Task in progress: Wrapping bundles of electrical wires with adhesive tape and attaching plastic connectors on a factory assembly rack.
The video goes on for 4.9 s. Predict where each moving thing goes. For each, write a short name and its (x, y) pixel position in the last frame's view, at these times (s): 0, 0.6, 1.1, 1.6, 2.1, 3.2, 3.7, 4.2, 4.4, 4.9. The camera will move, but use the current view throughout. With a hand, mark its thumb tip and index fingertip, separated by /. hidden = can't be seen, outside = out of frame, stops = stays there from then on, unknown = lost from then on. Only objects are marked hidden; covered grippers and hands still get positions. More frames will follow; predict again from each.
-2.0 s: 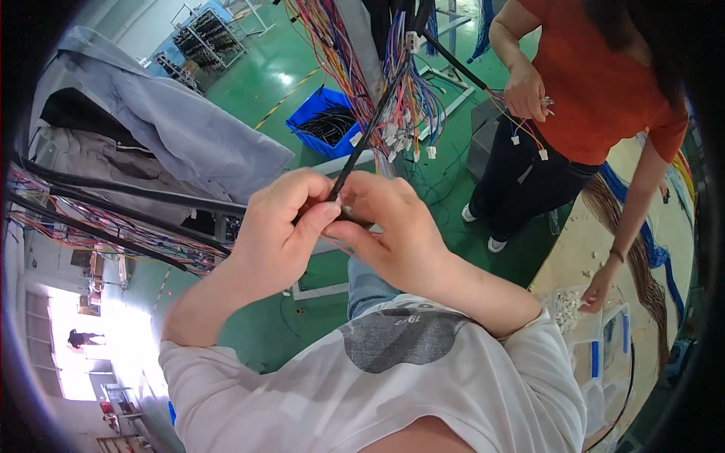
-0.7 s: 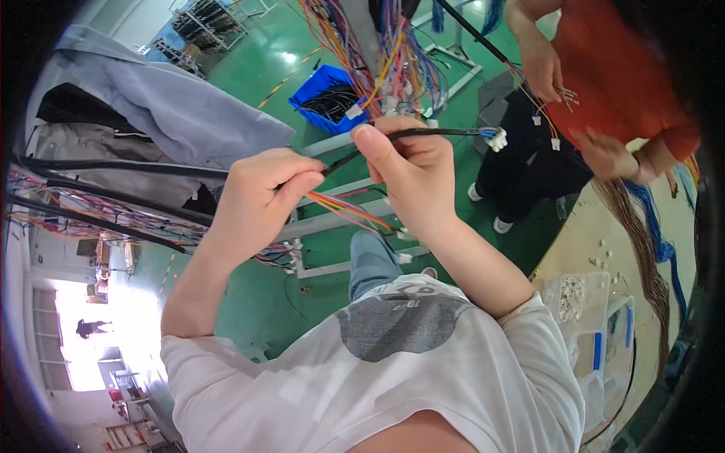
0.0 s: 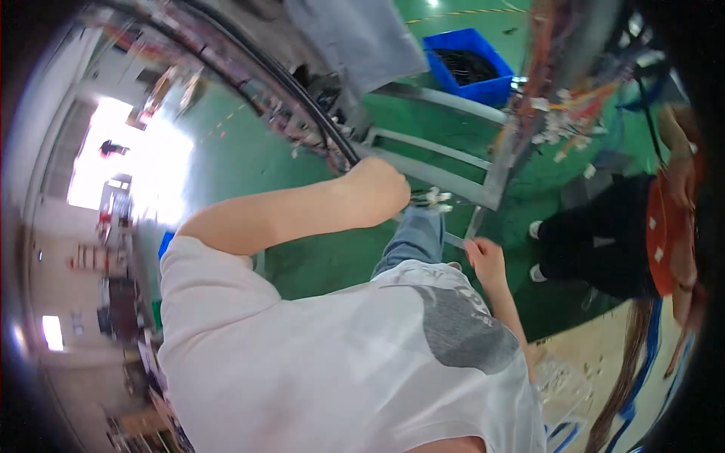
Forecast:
black-sleeved wire harness: (349, 155) (297, 109) (297, 109) (297, 109) hidden hidden hidden hidden hidden hidden
black-sleeved wire harness: hidden (257, 85) (382, 91) (413, 104) (462, 104) (401, 101) (454, 177) (449, 179) (446, 173) (440, 184)
black tape roll: (519, 220) (489, 255) (510, 222) (464, 160) (509, 146) (567, 229) (576, 229) (583, 234) (580, 235) (551, 223)
long red wire: hidden hidden (314, 54) (328, 52) (280, 88) hidden hidden hidden hidden (326, 83)
left hand: (381, 207)/(378, 201) (288, 81)/(264, 93) (405, 101)/(420, 108) (448, 154)/(441, 156) (361, 163)/(351, 169) (452, 150)/(470, 130) (529, 237)/(532, 233) (539, 236)/(544, 230) (538, 229)/(540, 225) (532, 228)/(529, 230)
right hand: (471, 239)/(470, 253) (494, 243)/(488, 251) (512, 222)/(510, 224) (452, 168)/(458, 159) (502, 152)/(512, 139) (555, 245)/(560, 231) (566, 251)/(581, 237) (580, 245)/(583, 241) (560, 249)/(578, 229) (565, 221)/(552, 203)

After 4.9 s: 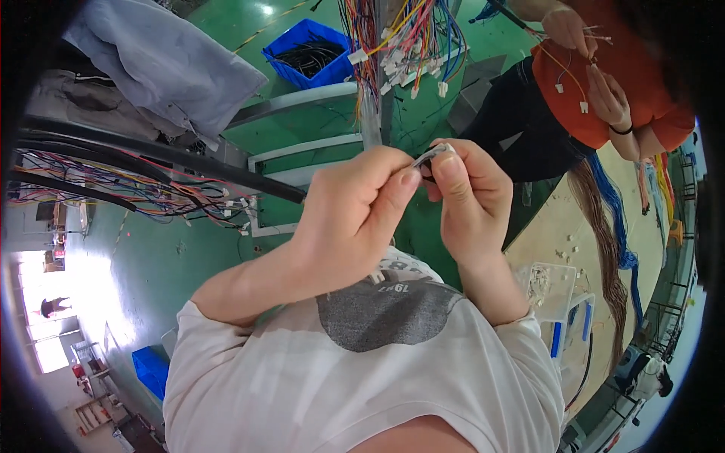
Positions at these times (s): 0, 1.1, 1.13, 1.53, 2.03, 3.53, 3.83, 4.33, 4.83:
black-sleeved wire harness: (297, 196) (286, 201) (288, 203) (282, 209) (281, 202) (269, 194) (272, 189) (262, 197) (268, 190)
black tape roll: (428, 170) (408, 180) (407, 180) (415, 186) (402, 185) (352, 157) (373, 203) (360, 171) (374, 223)
left hand: (411, 185)/(410, 189) (386, 177)/(407, 156) (386, 178)/(406, 156) (380, 187)/(407, 157) (388, 169)/(398, 165) (361, 199)/(364, 148) (349, 225)/(354, 180) (378, 202)/(371, 152) (363, 232)/(358, 201)
right hand: (441, 160)/(422, 149) (410, 188)/(439, 125) (413, 187)/(449, 122) (417, 188)/(469, 115) (407, 181)/(438, 122) (383, 191)/(391, 194) (381, 192)/(388, 200) (378, 193)/(391, 196) (397, 193)/(403, 217)

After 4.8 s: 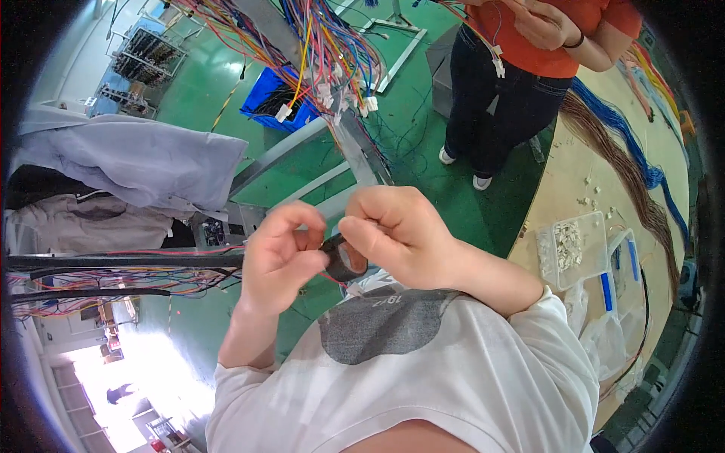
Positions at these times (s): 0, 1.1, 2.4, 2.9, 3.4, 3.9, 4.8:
black-sleeved wire harness: (244, 262) (264, 277) (220, 269) (229, 267) (242, 259) (222, 262) (222, 255)
black tape roll: (344, 257) (348, 281) (285, 283) (325, 222) (334, 271) (275, 216) (323, 224)
left hand: (337, 267)/(324, 243) (358, 310)/(352, 246) (334, 306)/(298, 229) (352, 253)/(336, 189) (343, 312)/(317, 257) (336, 267)/(305, 183) (303, 215)/(305, 222)
right hand: (348, 226)/(365, 244) (364, 280)/(374, 281) (394, 194)/(420, 237) (367, 209)/(382, 235) (406, 159)/(429, 203) (407, 157)/(428, 198) (314, 222)/(314, 194)

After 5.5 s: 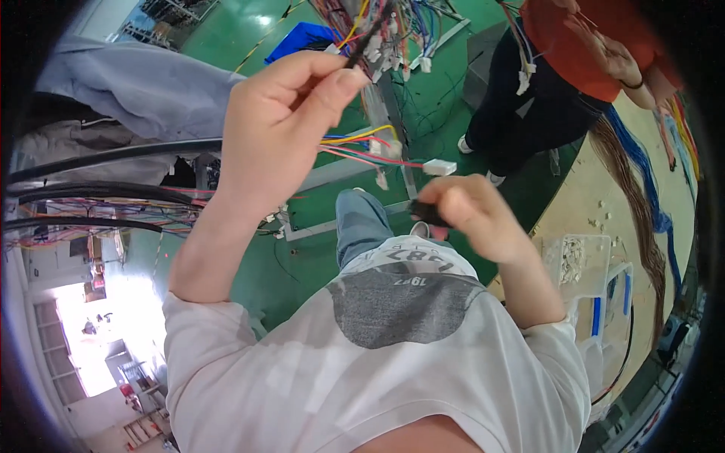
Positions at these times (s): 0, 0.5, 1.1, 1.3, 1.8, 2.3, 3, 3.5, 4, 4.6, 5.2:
black-sleeved wire harness: (238, 145) (258, 153) (296, 164) (292, 168) (275, 178) (270, 162) (269, 167) (325, 129) (332, 112) (331, 121) (271, 159)
black tape roll: (429, 213) (428, 193) (471, 148) (483, 159) (451, 164) (417, 141) hidden hidden hidden (452, 114) (391, 160)
left hand: (365, 85)/(364, 85) (357, 94)/(363, 60) (406, 173)/(414, 156) (411, 175)/(417, 163) (394, 163)/(413, 156) (393, 107)/(401, 97) (420, 139)/(412, 127) (432, 127)/(423, 118) (430, 108)/(419, 100) (427, 100)/(428, 106) (364, 134)/(372, 124)
right hand: (448, 191)/(426, 211) (446, 181)/(430, 200) (456, 172)/(476, 133) (450, 181)/(461, 163) (450, 142)/(441, 164) (413, 150)/(414, 101) (424, 129)/(453, 57) (455, 103)/(450, 99) (455, 84)/(456, 80) (452, 87)/(457, 86) (424, 118)/(412, 121)

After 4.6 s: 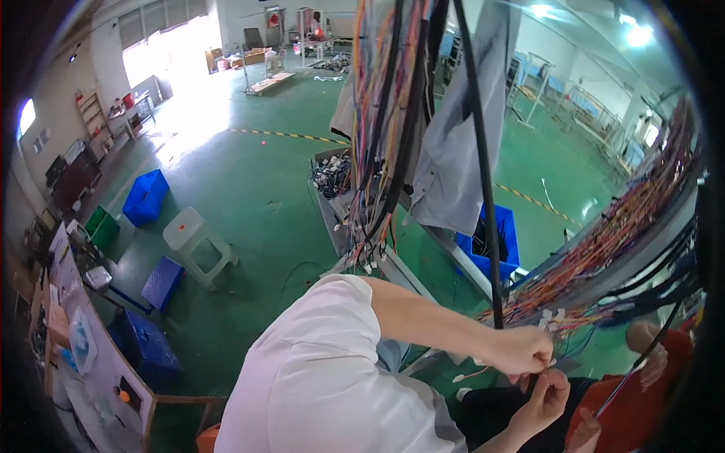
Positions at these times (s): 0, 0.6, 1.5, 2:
black-sleeved wire harness: (498, 317) (501, 315) (529, 330) (510, 321)
black tape roll: (534, 384) (516, 378) (515, 353) (513, 339)
left hand: (539, 369)/(534, 371) (523, 357)/(530, 358) (517, 341)/(518, 338) (503, 356)/(538, 339)
right hand: (550, 375)/(550, 377) (543, 380)/(537, 374) (531, 370)/(535, 363) (523, 369)/(533, 360)

